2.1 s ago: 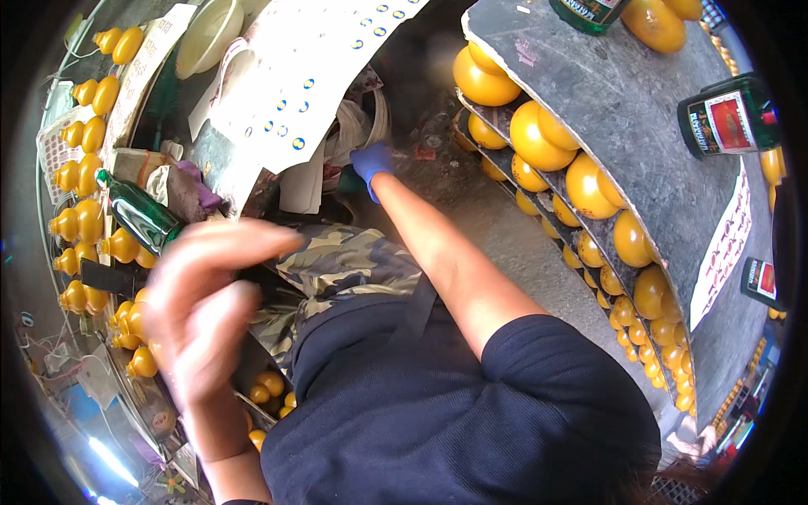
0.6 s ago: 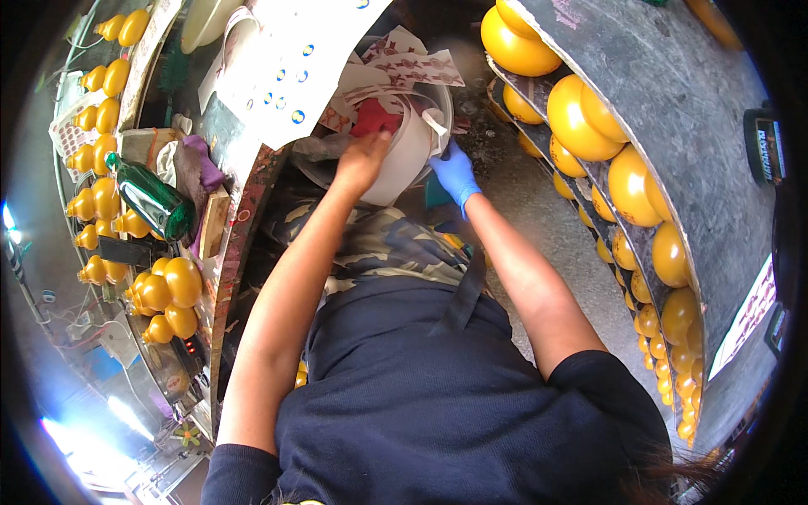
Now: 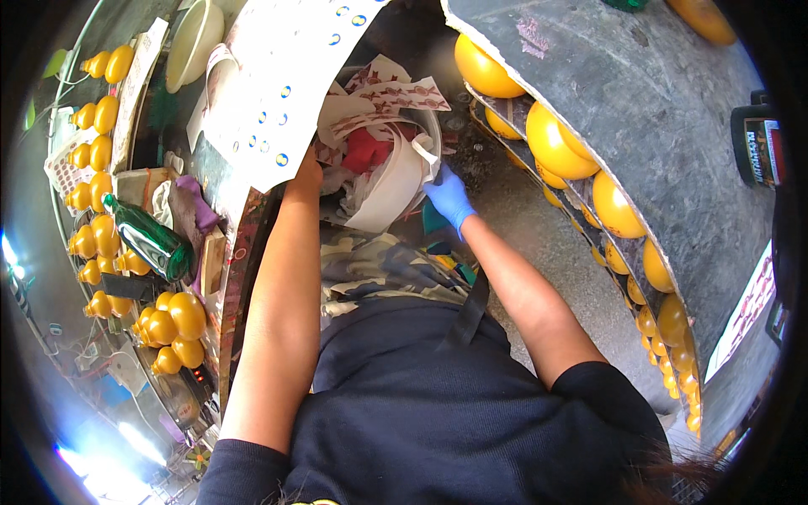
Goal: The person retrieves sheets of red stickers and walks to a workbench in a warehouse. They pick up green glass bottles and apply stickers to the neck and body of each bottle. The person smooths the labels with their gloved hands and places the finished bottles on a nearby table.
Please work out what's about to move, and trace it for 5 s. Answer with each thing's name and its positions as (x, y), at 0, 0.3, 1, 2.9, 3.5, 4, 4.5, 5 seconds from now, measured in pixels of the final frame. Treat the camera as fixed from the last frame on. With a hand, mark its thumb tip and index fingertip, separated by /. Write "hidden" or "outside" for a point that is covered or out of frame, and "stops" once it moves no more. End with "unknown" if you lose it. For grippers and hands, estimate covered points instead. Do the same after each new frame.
narrow strip of red ribbon stickers: hidden (357, 105) (361, 150) (104, 214) (71, 268) (184, 490) outside outside
green plastic scraper: (434, 217) (432, 217) (431, 213) hidden hidden hidden (73, 414) hidden
left hand: (299, 125)/(295, 119) (349, 130)/(352, 121) (360, 170)/(349, 152) (210, 317)/(175, 301) (85, 311)/(86, 273) (181, 488)/(179, 471) outside outside
right hand: (422, 184)/(431, 159) (423, 182)/(430, 160) (417, 178)/(429, 154) (214, 187)/(227, 196) (100, 255)/(108, 250) unknown

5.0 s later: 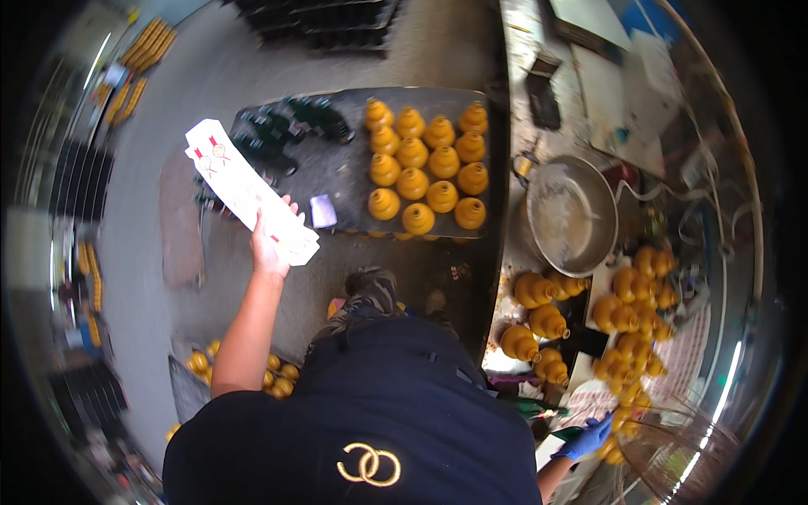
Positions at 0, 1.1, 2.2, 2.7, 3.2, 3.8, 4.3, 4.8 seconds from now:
narrow strip of red ribbon stickers: (250, 192) (159, 303) (122, 370) (119, 364) (162, 377) (121, 405) (150, 421) (131, 437)
green plastic scraper: hidden (208, 234) hidden hidden (110, 307) (107, 351) (108, 379) (110, 393)
left hand: (262, 208)/(282, 196) (162, 302)/(172, 292) (120, 360)/(122, 355) (119, 359)/(123, 357) (158, 371)/(163, 368) (119, 402)/(123, 400) (146, 415)/(150, 415) (130, 436)/(132, 434)
right hand: (608, 416)/(604, 414) (195, 232)/(198, 247) (143, 264)/(147, 265) (135, 260)/(139, 257) (107, 310)/(110, 307) (118, 309)/(119, 306) (108, 384)/(109, 381) (110, 368)/(110, 365)

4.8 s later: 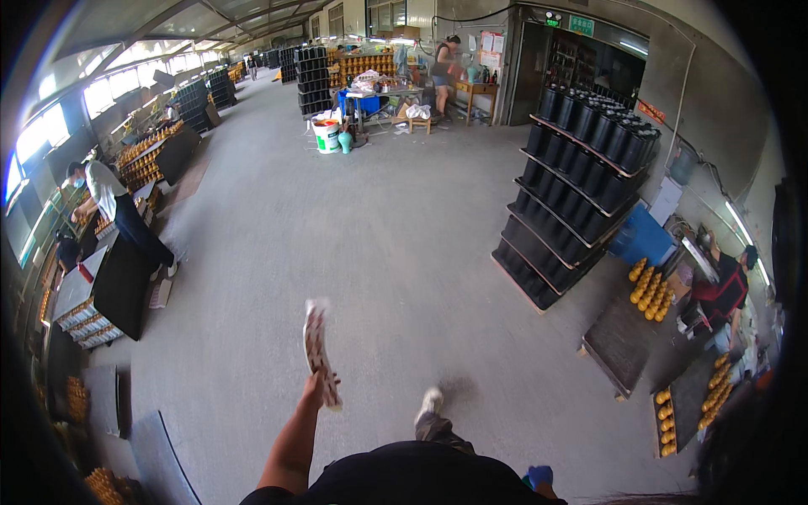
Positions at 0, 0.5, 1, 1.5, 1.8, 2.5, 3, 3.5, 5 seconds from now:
narrow strip of red ribbon stickers: (318, 353) (299, 321) (330, 230) (357, 162) (347, 170) (370, 99) (378, 83) (369, 77) hidden
green plastic scraper: (482, 418) (483, 307) (475, 240) (467, 198) (446, 147) (416, 106) (400, 85) (381, 80) (342, 120)
left hand: (314, 367)/(319, 369) (304, 327)/(304, 337) (337, 229)/(335, 235) (363, 164)/(362, 172) (354, 170)/(352, 178) (375, 101)/(376, 105) (380, 83)/(381, 86) (369, 76)/(371, 80) (281, 102)/(280, 105)
right hand: (517, 468)/(521, 473) (479, 289)/(481, 296) (474, 228)/(476, 236) (466, 191)/(469, 196) (442, 141)/(445, 146) (444, 143)/(446, 146) (395, 82)/(394, 82) (375, 79)/(373, 80) (337, 121)/(341, 124)

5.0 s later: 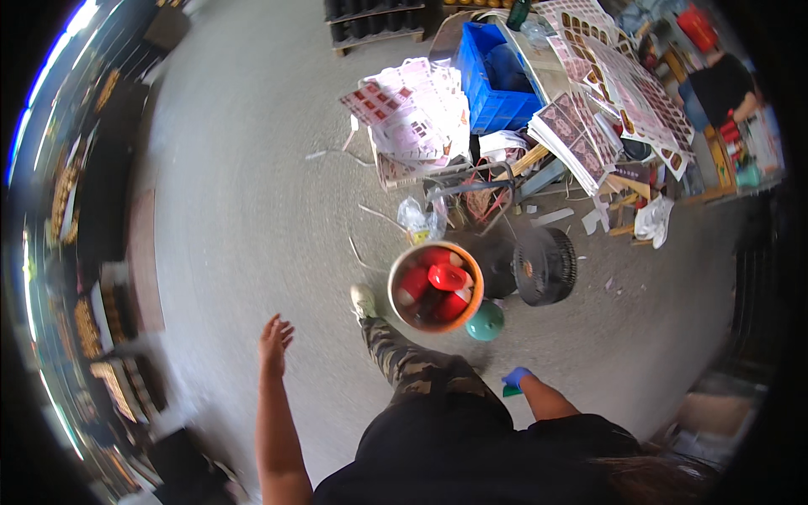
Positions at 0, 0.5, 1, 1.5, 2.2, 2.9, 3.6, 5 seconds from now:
green plastic scraper: (511, 390) (443, 415) (376, 396) (296, 362) (297, 370) (298, 379) hidden (619, 464)
sheet of red square labels: (375, 102) (375, 102) (370, 97) (369, 89) (304, 239) (353, 347) outside (633, 476)
left hand: (275, 322)/(278, 314) (287, 195)/(289, 198) (349, 120)/(348, 123) (344, 106)/(345, 107) (296, 210)/(300, 219) (356, 294)/(355, 302) (439, 335)/(432, 335) (627, 290)/(623, 292)
right hand: (497, 377)/(505, 373) (434, 401)/(447, 410) (334, 403)/(337, 420) (310, 342)/(310, 358) (304, 277)/(308, 272) (331, 382)/(324, 381) outside/(449, 503) (630, 458)/(628, 455)

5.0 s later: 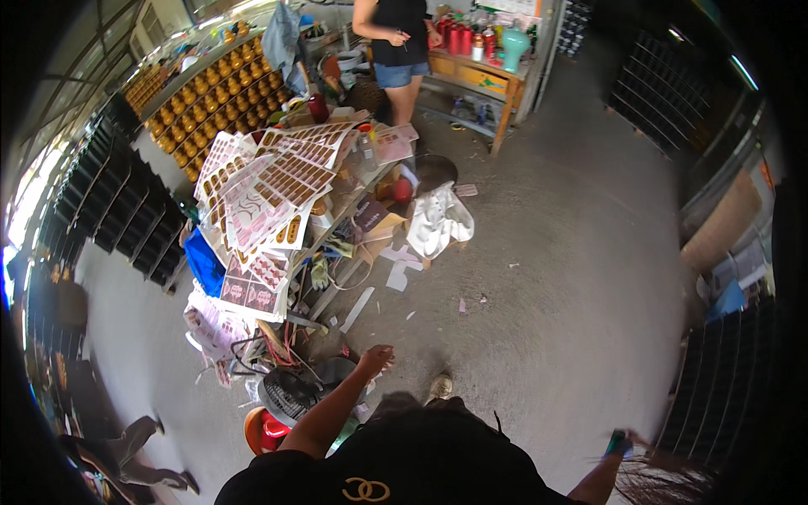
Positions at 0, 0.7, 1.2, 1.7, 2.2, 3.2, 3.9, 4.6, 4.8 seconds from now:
green plastic scraper: (614, 444) (497, 283) (471, 240) (470, 203) (443, 210) (462, 239) (461, 239) (376, 288) (356, 322)
sheet of red square labels: (641, 444) (426, 251) (392, 246) (328, 217) (276, 279) (277, 370) (323, 355) (371, 382) (366, 402)
left hand: (393, 351)/(396, 352) (389, 272)/(370, 244) (391, 254)/(393, 250) (306, 232)/(309, 229) (269, 314)/(268, 306) (298, 341)/(300, 321) (316, 379)/(326, 370) (361, 423)/(362, 409) (350, 447)/(352, 436)
right hand: (625, 429)/(621, 427) (465, 262)/(463, 263) (436, 233)/(423, 230) (450, 187)/(446, 190) (418, 199)/(416, 204) (438, 230)/(439, 234) (435, 235)/(437, 240) (353, 304)/(359, 305) (334, 338)/(343, 340)

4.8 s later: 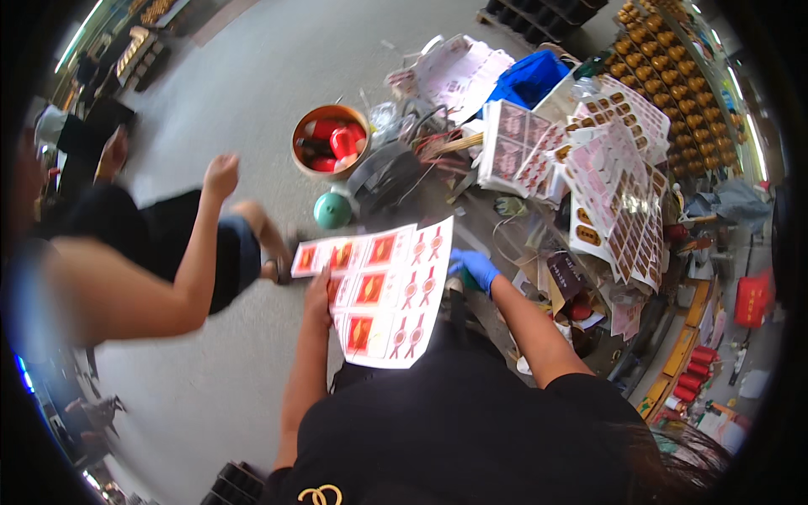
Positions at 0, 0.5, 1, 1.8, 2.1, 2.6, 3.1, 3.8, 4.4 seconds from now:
green plastic scraper: (467, 279) hidden hidden (284, 188) (270, 163) (319, 83) (373, 18) (113, 136) (106, 160)
sheet of red square labels: (381, 290) (310, 246) (219, 186) (154, 167) (179, 117) (205, 74) (192, 106) (99, 242) (83, 264)
sheet of red oval stickers: hidden hidden hidden hidden hidden outside outside (88, 173) (79, 206)
left hand: (327, 268)/(339, 266) (254, 223)/(264, 230) (186, 188)/(196, 187) (148, 160)/(151, 162) (172, 113)/(176, 117) (196, 69)/(198, 74) (176, 102)/(181, 106) (107, 221)/(111, 215) (80, 266)/(84, 260)
right hand: (453, 252)/(447, 258) (392, 194)/(365, 213) (305, 165)/(300, 178) (287, 160)/(287, 168) (278, 135)/(279, 143) (376, 34)/(409, 17) (361, 4)/(377, 5) (99, 151)/(103, 158) (96, 172)/(98, 178)

